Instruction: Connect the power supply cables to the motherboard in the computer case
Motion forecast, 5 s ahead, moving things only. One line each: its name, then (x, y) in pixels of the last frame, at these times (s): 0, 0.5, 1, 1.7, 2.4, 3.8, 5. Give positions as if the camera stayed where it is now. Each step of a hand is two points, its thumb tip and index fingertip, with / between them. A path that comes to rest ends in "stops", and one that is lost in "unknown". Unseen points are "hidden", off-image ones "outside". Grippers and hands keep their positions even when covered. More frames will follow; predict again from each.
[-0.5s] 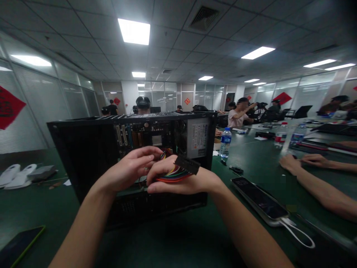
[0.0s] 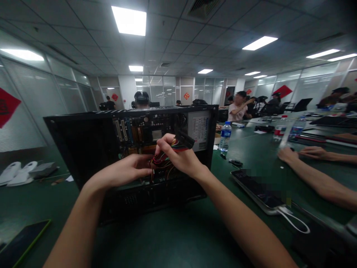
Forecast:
multicolored power cable bundle: (167, 154) (165, 163) (170, 159) (163, 162) (161, 163) (166, 169) (157, 165)
left hand: (156, 173)/(161, 168) (156, 182)/(161, 178) (181, 200)/(185, 187) (163, 156)/(156, 169) (161, 154)/(159, 167) (165, 161)/(162, 166) (152, 157)/(155, 153)
right hand: (157, 140)/(158, 154) (151, 158)/(158, 165) (170, 130)/(159, 149) (161, 146)/(155, 145) (159, 150)/(154, 146) (156, 150)/(154, 142) (163, 155)/(159, 153)

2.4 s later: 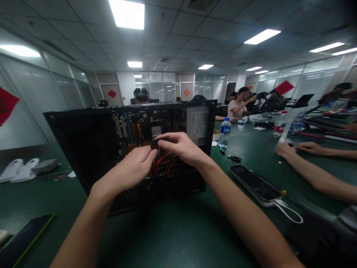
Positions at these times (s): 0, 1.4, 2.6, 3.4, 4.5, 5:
multicolored power cable bundle: (160, 158) (164, 163) (156, 160) (157, 163) stops
left hand: (160, 149)/(158, 162) (164, 156)/(161, 161) (151, 153)/(154, 149) (151, 158)/(156, 157) (153, 156)/(154, 158) (154, 157)/(153, 156)
right hand: (158, 145)/(153, 142) (155, 145)/(153, 138) (162, 151)/(158, 149) (165, 157)/(163, 157) (161, 153)/(160, 154) (162, 155)/(160, 153)

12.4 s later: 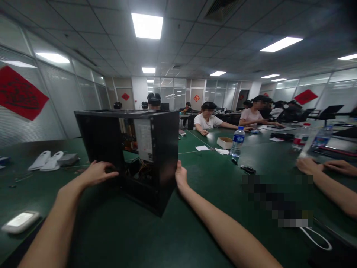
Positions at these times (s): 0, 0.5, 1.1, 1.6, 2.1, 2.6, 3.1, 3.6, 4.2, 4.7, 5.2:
black computer case: (131, 156) (158, 157) (153, 158) (159, 160) stops
multicolored power cable bundle: (145, 172) (145, 172) (179, 165) (166, 159) (181, 156) (177, 154) (174, 154) (172, 157) (172, 158) (172, 160) (175, 168)
left hand: (118, 172)/(114, 171) (162, 184)/(153, 187) (170, 178)/(174, 177) (168, 147)/(166, 145) (175, 158)/(175, 151) (170, 151)/(168, 144) (166, 153)/(166, 135) (166, 163)/(172, 141) (169, 167)/(171, 147) (166, 162)/(166, 142) (167, 160)/(167, 145)

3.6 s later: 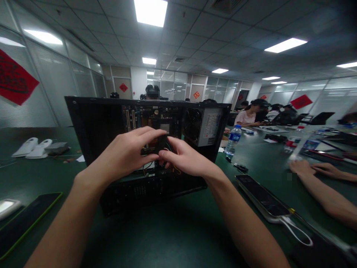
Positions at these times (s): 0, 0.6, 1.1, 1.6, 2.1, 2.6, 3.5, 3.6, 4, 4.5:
multicolored power cable bundle: (166, 151) (167, 152) (166, 154) (169, 162) (170, 162) (164, 163) stops
left hand: (159, 156)/(166, 133) (161, 160)/(165, 139) (159, 154)/(160, 133) (160, 153)/(161, 138) (172, 163)/(168, 168) (163, 159)/(159, 169) (160, 157)/(157, 161) stops
right hand: (156, 154)/(157, 151) (157, 157)/(157, 155) (169, 142)/(158, 134) (162, 152)/(155, 151) (169, 150)/(168, 149) (168, 157)/(166, 155) (168, 159)/(163, 155) (167, 159)/(163, 155) (167, 159)/(163, 155) (168, 155)/(165, 152)

